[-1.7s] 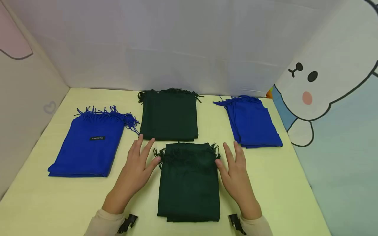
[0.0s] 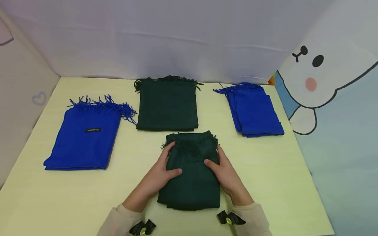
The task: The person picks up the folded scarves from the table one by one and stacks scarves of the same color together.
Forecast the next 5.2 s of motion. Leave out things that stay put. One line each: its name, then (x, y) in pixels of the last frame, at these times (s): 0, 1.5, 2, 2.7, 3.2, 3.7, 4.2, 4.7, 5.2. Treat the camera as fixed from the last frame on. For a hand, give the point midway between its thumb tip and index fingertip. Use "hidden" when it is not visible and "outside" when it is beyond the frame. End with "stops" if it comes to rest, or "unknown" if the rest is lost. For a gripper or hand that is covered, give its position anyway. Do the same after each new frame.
folded dark green scarf: (190, 170) (178, 123) (170, 105) stops
left hand: (178, 155) (158, 109) (152, 90) (150, 91) (152, 95) (149, 95) (146, 108) (106, 114) (69, 114)
right hand: (208, 149) (197, 104) (188, 88) (185, 89) unknown

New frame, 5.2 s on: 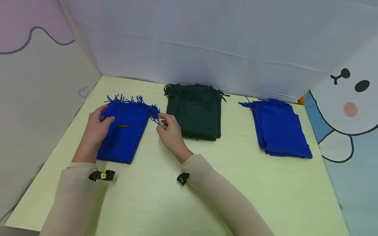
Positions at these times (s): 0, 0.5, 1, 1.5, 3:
folded blue scarf with black label: (120, 131) (120, 131) (119, 131) (120, 130) (142, 122)
left hand: (109, 109) (95, 115) (100, 121) (105, 121) (125, 105)
right hand: (157, 120) (145, 122) (142, 122) (137, 125) (163, 109)

